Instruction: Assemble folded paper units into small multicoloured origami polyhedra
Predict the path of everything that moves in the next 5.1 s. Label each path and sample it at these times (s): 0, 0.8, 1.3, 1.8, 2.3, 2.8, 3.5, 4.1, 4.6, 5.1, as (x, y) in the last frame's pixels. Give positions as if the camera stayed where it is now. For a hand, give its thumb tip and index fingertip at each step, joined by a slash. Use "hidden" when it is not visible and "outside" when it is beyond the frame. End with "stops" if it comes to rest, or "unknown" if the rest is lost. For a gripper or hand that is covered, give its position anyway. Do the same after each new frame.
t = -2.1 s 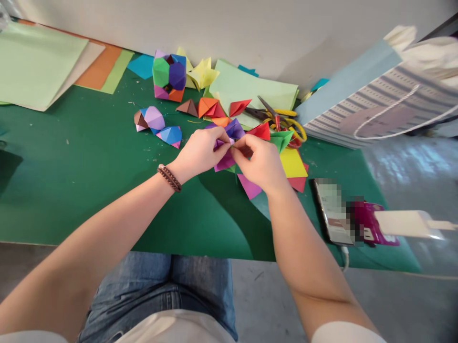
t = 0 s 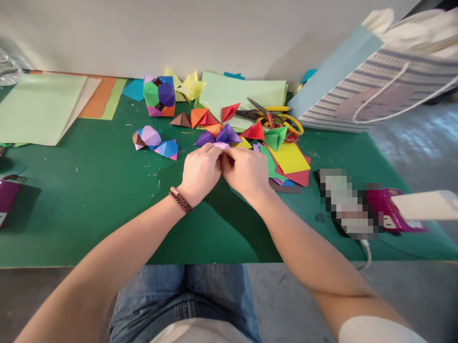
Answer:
lilac, magenta and green origami assembly: (223, 147) (224, 152) (219, 158) stops
left hand: (214, 157)/(222, 159) (218, 152)/(219, 144) (213, 156)/(218, 155) (214, 157)/(214, 153) (218, 154)/(216, 152) (214, 155)/(217, 155) (214, 161)/(218, 159) (213, 162)/(215, 157) (217, 158)/(219, 158) (220, 151)/(223, 155)
right hand: (224, 155)/(221, 163) (228, 148)/(222, 145) (221, 154)/(221, 156) (227, 151)/(229, 159) (224, 152)/(222, 153) (222, 154)/(219, 151) (222, 153)/(220, 149) (221, 156)/(218, 149) (222, 153)/(221, 149) (224, 153)/(222, 152)

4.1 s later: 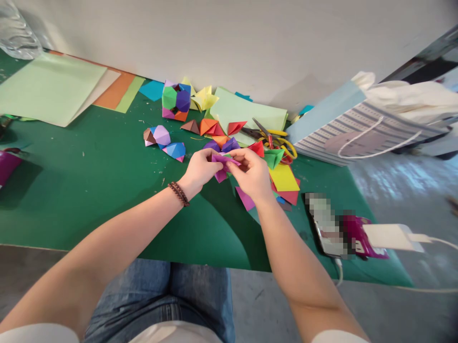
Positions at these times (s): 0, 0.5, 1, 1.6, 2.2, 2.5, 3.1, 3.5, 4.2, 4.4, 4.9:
lilac, magenta and green origami assembly: (222, 165) (223, 165) (225, 166) (226, 166) (229, 165) (228, 166) (227, 163) (227, 158) (227, 153) stops
left hand: (218, 168)/(222, 163) (223, 164)/(225, 165) (228, 159)/(230, 163) (227, 160)/(230, 165) (226, 154)/(227, 165) (227, 157)/(227, 165) (222, 158)/(226, 160) (222, 159)/(223, 162) (219, 163)/(217, 165) (218, 166)/(218, 167) (222, 159)/(222, 159)
right hand: (228, 163)/(226, 157) (229, 161)/(228, 157) (231, 161)/(229, 160) (236, 166)/(226, 164) (237, 158)/(231, 158) (234, 161)/(232, 162) (231, 157)/(230, 157) stops

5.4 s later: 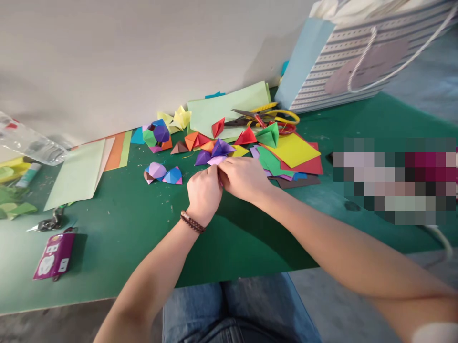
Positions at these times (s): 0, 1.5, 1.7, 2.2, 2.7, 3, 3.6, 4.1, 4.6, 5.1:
lilac, magenta and green origami assembly: (216, 162) (217, 172) stops
left hand: (212, 176)/(217, 174) (213, 172)/(213, 162) (213, 170)/(212, 167) (213, 172)/(216, 171) (211, 169)/(214, 173) (210, 169)/(214, 173) (215, 170)/(214, 170) stops

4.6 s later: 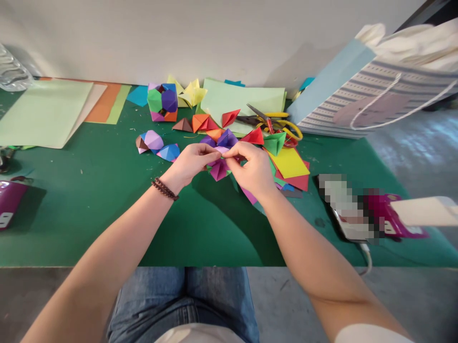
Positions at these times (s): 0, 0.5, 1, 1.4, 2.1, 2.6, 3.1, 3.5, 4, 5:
left hand: (221, 155)/(219, 158) (216, 154)/(220, 155) (217, 160)/(221, 158) (215, 162)/(221, 161) (216, 156)/(220, 158) (217, 155)/(222, 156) (217, 156)/(220, 159) (216, 157)/(212, 165) (217, 156)/(218, 160) (213, 160)/(213, 165)
right hand: (228, 158)/(225, 162) (226, 159)/(221, 153) (226, 157)/(230, 161) (225, 160)/(228, 170) (225, 159)/(223, 162) (224, 159)/(226, 164) (225, 158)/(222, 160) (225, 157)/(222, 162) (225, 155)/(220, 155) (224, 159)/(224, 170)

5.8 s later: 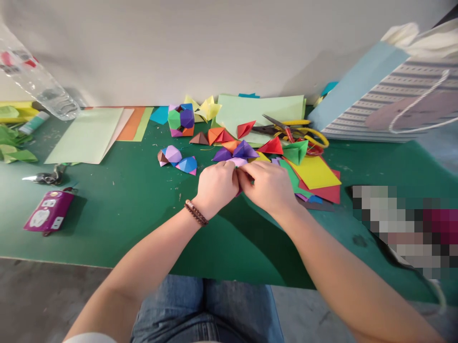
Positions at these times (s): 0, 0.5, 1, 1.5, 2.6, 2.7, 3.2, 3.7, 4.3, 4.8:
left hand: (231, 172)/(233, 177) (231, 175)/(231, 178) (237, 168)/(237, 172) (233, 164)/(236, 164) (232, 168)/(235, 176) (233, 168)/(235, 174) (232, 167)/(234, 173) (232, 166)/(234, 165) (233, 167)/(233, 171) (233, 172)/(234, 176)
right hand: (242, 170)/(242, 180) (241, 173)/(241, 183) (245, 167)/(242, 167) (246, 165)/(241, 162) (244, 173)/(241, 175) (244, 172)/(241, 174) (240, 171)/(238, 172) (241, 167)/(237, 171) (243, 170)/(240, 178) (243, 175)/(241, 182)

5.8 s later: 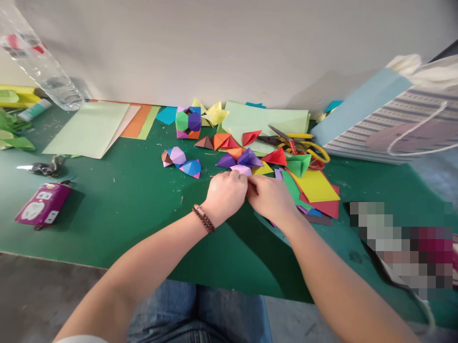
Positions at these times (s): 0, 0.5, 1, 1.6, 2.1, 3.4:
lilac, magenta and green origami assembly: (242, 171) (249, 178) (248, 173) (245, 178) stops
left hand: (238, 185)/(239, 185) (247, 177)/(249, 176) (241, 170)/(243, 167) (237, 176)/(244, 176) (241, 175)/(247, 174) (243, 174)/(244, 180)
right hand: (248, 183)/(245, 191) (249, 180)/(243, 174) (252, 172)/(250, 169) (248, 175)/(244, 172) (252, 173)/(246, 171) (253, 174)/(249, 178)

